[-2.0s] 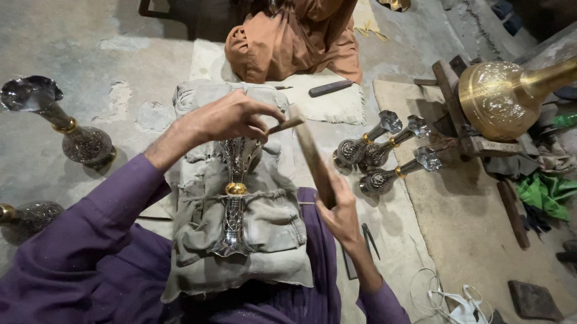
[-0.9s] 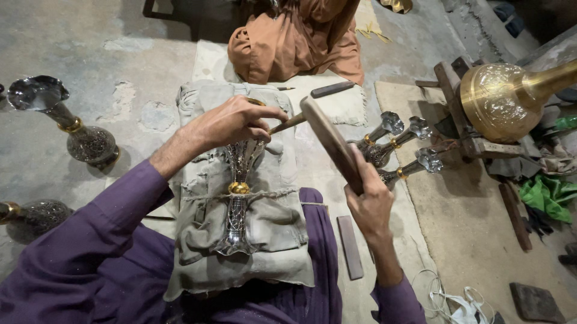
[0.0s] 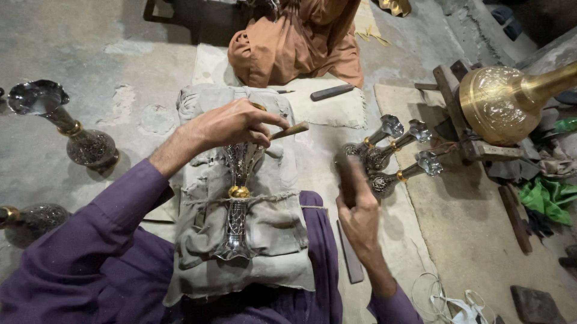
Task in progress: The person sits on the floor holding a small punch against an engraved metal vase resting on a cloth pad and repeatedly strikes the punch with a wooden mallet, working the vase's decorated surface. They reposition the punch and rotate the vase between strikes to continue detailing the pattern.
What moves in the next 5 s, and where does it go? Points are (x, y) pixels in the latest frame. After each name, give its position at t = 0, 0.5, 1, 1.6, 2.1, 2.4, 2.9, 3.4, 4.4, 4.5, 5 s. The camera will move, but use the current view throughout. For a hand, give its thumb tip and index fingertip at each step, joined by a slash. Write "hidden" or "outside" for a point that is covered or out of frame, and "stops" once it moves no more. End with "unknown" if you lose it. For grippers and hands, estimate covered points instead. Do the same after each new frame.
flat wooden mallet stick: (348, 176) (332, 163) (335, 162) (359, 164) (343, 176) (326, 142) (367, 145) (367, 162) (326, 143) (316, 141) (330, 104)
small metal punch: (288, 132) (289, 134) (291, 135) (290, 135) (289, 131) (289, 127) (290, 130) (290, 136) (240, 115) (238, 114) (242, 119)
left hand: (270, 142)/(292, 125) (269, 143)/(291, 126) (270, 142)/(292, 129) (268, 143)/(291, 125) (268, 140)/(292, 123) (271, 142)/(291, 123) (269, 143)/(290, 124) (268, 146)/(289, 129) (250, 131)/(239, 107) (249, 131)/(237, 106) (251, 133)/(241, 110)
right hand: (344, 195)/(354, 159) (341, 203)/(350, 168) (342, 202)/(351, 167) (339, 195)/(362, 166) (333, 186)/(344, 157) (325, 181)/(341, 146) (341, 178)/(368, 152) (340, 187)/(370, 166) (317, 189)/(327, 164) (324, 174)/(332, 140) (355, 105)/(342, 79)

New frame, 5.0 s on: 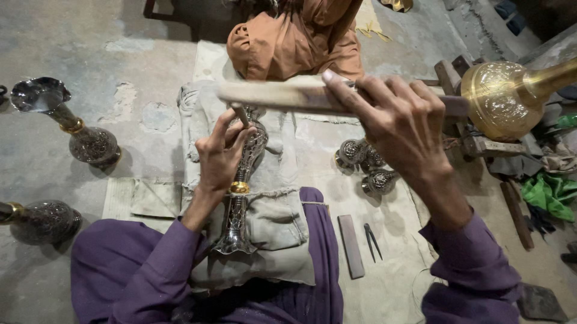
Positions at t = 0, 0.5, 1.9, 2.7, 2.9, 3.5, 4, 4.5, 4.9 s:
flat wooden mallet stick: (329, 100) (312, 95) (301, 74) (331, 120) (318, 94) (333, 104) (320, 91) (319, 95) (319, 83)
small metal punch: (242, 116) (238, 112) (243, 107) (253, 112) (250, 113) (247, 111) (246, 112) (247, 109) (249, 107)
right hand: (355, 100)/(341, 75) (355, 106)/(334, 76) (353, 104)/(330, 77) (356, 128)/(330, 99) (355, 118)/(344, 85) (373, 120)/(343, 87) (359, 116)/(353, 80) (362, 112)/(343, 85) (363, 114)/(356, 74)

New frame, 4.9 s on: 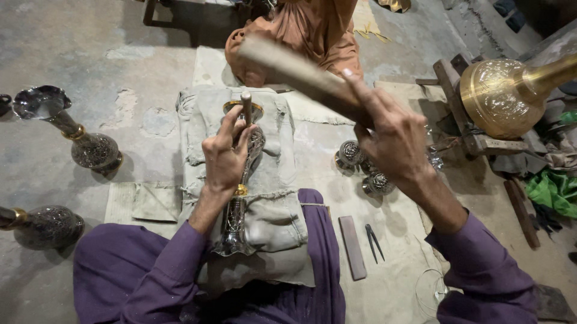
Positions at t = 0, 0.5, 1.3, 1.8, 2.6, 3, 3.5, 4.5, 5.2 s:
flat wooden mallet stick: (316, 85) (315, 76) (315, 102) (317, 109) (323, 159) (321, 155) (338, 149) (351, 155) (338, 170)
small metal punch: (247, 110) (250, 110) (251, 113) (248, 118) (286, 124) stops
left hand: (252, 127)/(241, 104) (254, 127)/(243, 106) (252, 131)/(244, 108) (247, 129)/(243, 107) (266, 134)/(285, 122) stops
right hand: (361, 114)/(352, 75) (355, 115)/(344, 82) (338, 109)/(318, 78) (345, 121)/(325, 87) (316, 194)/(331, 167) (322, 190)/(333, 160) (339, 185)/(352, 154) (336, 190)/(360, 161) (326, 197)/(347, 168)

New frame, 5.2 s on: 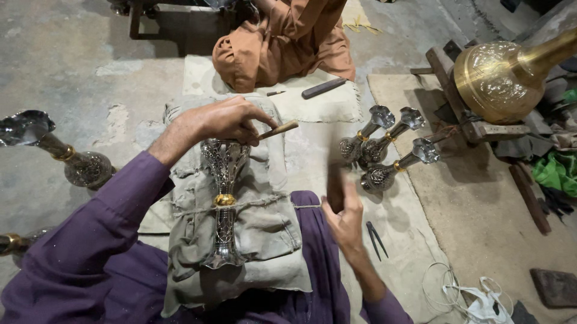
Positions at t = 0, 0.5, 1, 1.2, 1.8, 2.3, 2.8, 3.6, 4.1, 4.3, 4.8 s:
flat wooden mallet stick: (334, 169) (318, 163) (357, 157) (327, 160) (314, 124) (321, 56) (308, 81) (310, 94) (319, 78) (312, 92) (321, 80)
small metal punch: (278, 131) (277, 130) (277, 126) (271, 110) (235, 121) (246, 120) (249, 120) (252, 122) stops
left hand: (256, 142)/(278, 125) (256, 144)/(277, 125) (259, 141)/(277, 124) (248, 129)/(269, 111) (240, 138)/(235, 112) (253, 138)/(243, 109) (255, 137)/(247, 108) (256, 138)/(250, 113) stops
right hand: (325, 197)/(343, 167) (324, 204)/(333, 169) (333, 185)/(356, 155) (337, 195)/(343, 161) (328, 169)/(334, 134) (356, 107)/(351, 64) (359, 115)/(338, 83) (357, 106)/(339, 76) (358, 106)/(345, 66) (361, 103)/(344, 70) (359, 115)/(350, 73)

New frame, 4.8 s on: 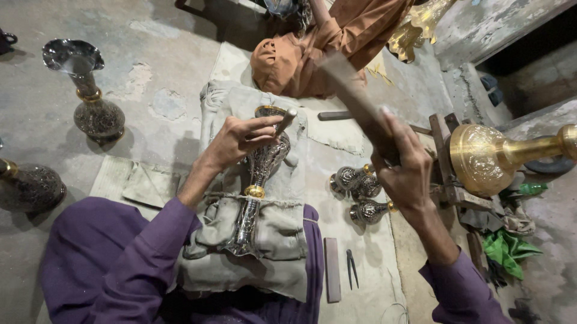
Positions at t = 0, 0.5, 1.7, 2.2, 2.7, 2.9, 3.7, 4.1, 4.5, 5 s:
flat wooden mallet stick: (361, 108) (350, 123) (340, 126) (318, 101) (310, 74) (318, 99) (345, 70) (325, 87) (319, 106) (318, 100)
small metal punch: (284, 123) (285, 123) (280, 114) (277, 115) (278, 114) (279, 114) (279, 116) (279, 115) stops
right hand: (381, 149)/(391, 112) (377, 154)/(378, 124) (368, 131)/(337, 112) (358, 116)/(336, 86) (364, 120)/(352, 77) (361, 126)/(347, 86) (355, 133)/(363, 99) (363, 134)/(363, 100) (357, 143)/(348, 106) (359, 128)/(342, 91)

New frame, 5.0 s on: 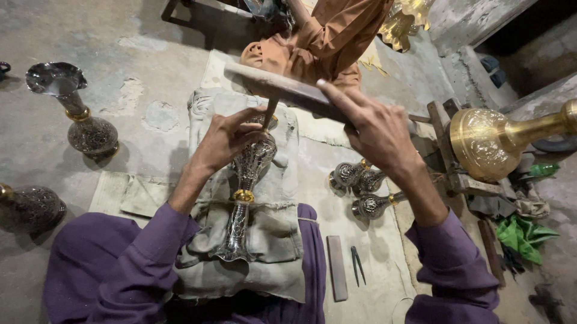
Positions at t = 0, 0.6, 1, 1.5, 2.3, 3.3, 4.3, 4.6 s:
flat wooden mallet stick: (307, 99) (326, 140) (318, 85) (307, 69) (313, 111) (324, 112) (320, 106) (326, 124)
right hand: (350, 124)/(329, 88) (343, 156)/(324, 127) (352, 133)/(347, 85) (346, 127)/(340, 72) (348, 134)/(330, 98) (364, 139)/(343, 101) (355, 145)/(346, 97) (352, 142)/(335, 109)

